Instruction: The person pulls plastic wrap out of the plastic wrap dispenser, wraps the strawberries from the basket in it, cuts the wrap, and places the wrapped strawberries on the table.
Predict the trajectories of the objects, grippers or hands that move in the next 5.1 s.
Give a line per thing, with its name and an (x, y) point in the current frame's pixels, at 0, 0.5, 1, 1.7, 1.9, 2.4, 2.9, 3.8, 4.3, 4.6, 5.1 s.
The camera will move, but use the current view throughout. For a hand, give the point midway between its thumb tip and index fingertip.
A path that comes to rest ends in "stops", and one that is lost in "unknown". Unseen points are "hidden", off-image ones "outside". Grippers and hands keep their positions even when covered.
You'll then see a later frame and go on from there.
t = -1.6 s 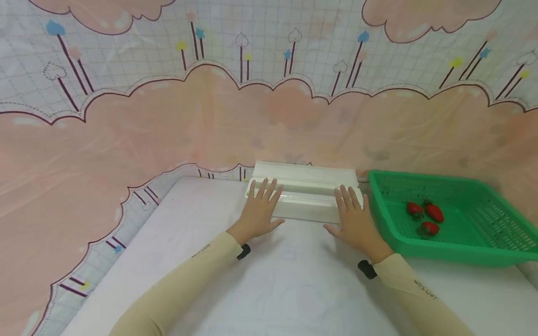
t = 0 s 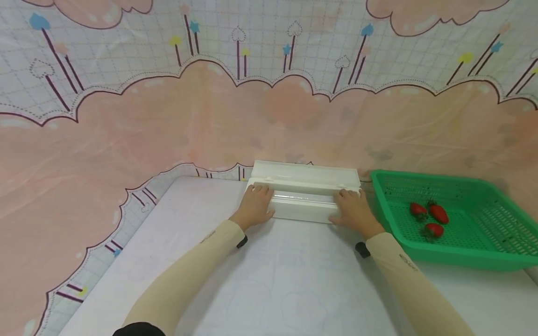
clear plastic wrap: (303, 198) (304, 198) (317, 199) (319, 199) (318, 199) (312, 199) (306, 198) stops
left hand: (266, 201) (271, 196) (301, 191) (302, 191) (300, 190) (296, 192) (286, 193) (286, 189) (268, 189) (261, 189) (271, 193)
right hand: (327, 208) (325, 200) (330, 196) (338, 196) (339, 197) (345, 196) stops

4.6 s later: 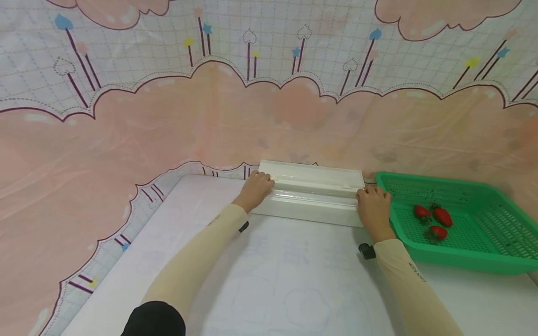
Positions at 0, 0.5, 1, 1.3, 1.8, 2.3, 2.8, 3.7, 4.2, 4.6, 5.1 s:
clear plastic wrap: (311, 198) (311, 198) (319, 198) (326, 199) (313, 197) stops
left hand: (266, 189) (276, 192) (305, 193) (313, 193) (291, 187) (275, 189) (264, 190) (261, 184) (259, 187) (259, 192) (258, 183)

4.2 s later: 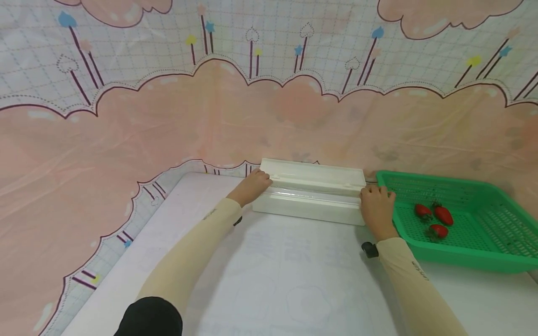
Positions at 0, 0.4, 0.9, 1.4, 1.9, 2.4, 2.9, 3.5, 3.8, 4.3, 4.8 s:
clear plastic wrap: (313, 195) (313, 195) (313, 194) (314, 192) (314, 189) (315, 187) (315, 185) (316, 182) (317, 180) stops
left hand: (260, 186) (261, 190) (260, 182) (260, 177) (258, 171) (259, 167) (258, 162) (258, 158) (257, 156) (257, 151) (255, 147)
right hand: (356, 194) (355, 198) (359, 198) (360, 190) (364, 181) (366, 176) (370, 174) (375, 170) (377, 167) (382, 162) (386, 159)

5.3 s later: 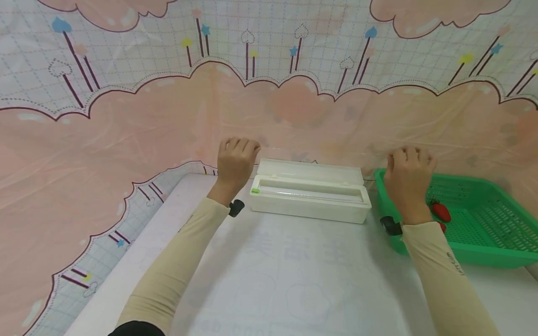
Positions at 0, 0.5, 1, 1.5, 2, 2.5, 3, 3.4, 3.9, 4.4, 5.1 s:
clear plastic wrap: (317, 175) (318, 176) (316, 204) (309, 243) stops
left hand: (252, 145) (250, 148) (245, 204) (243, 260) (244, 263) (250, 257) (254, 213) (246, 189) (248, 192) stops
right hand: (387, 154) (393, 157) (392, 216) (367, 268) (356, 275) (353, 268) (360, 240) (409, 181) (417, 194) (418, 195) (415, 201)

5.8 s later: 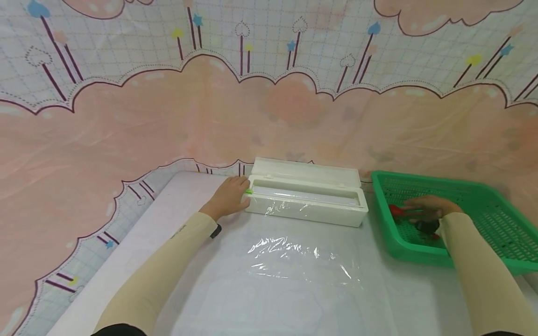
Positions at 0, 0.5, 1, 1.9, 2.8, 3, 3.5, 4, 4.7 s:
red strawberry: (397, 211) (396, 213) (393, 205) hidden (406, 200) (414, 196) (413, 194) (378, 203) (328, 235)
right hand: (398, 203) (385, 205) (382, 204) (380, 204) (401, 195) (410, 191) (404, 190) (371, 200) (322, 232)

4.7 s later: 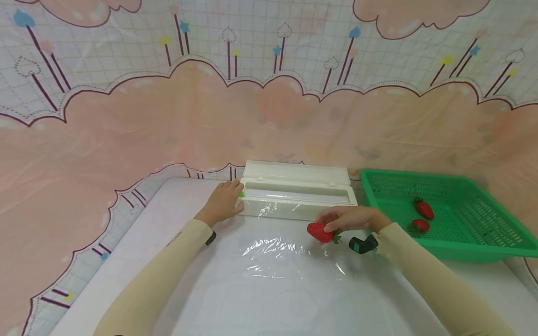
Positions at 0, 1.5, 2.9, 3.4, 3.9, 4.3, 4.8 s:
clear plastic wrap: (295, 248) (295, 248) (295, 248) (296, 248) (296, 243) (295, 238) (295, 238)
red strawberry: (320, 231) (294, 257) stops
left hand: (237, 196) (236, 195) (236, 268) (235, 268) (240, 255) (239, 242) (240, 243)
right hand: (314, 230) (290, 253) (344, 279) (343, 276) (340, 264) (346, 251) (343, 247)

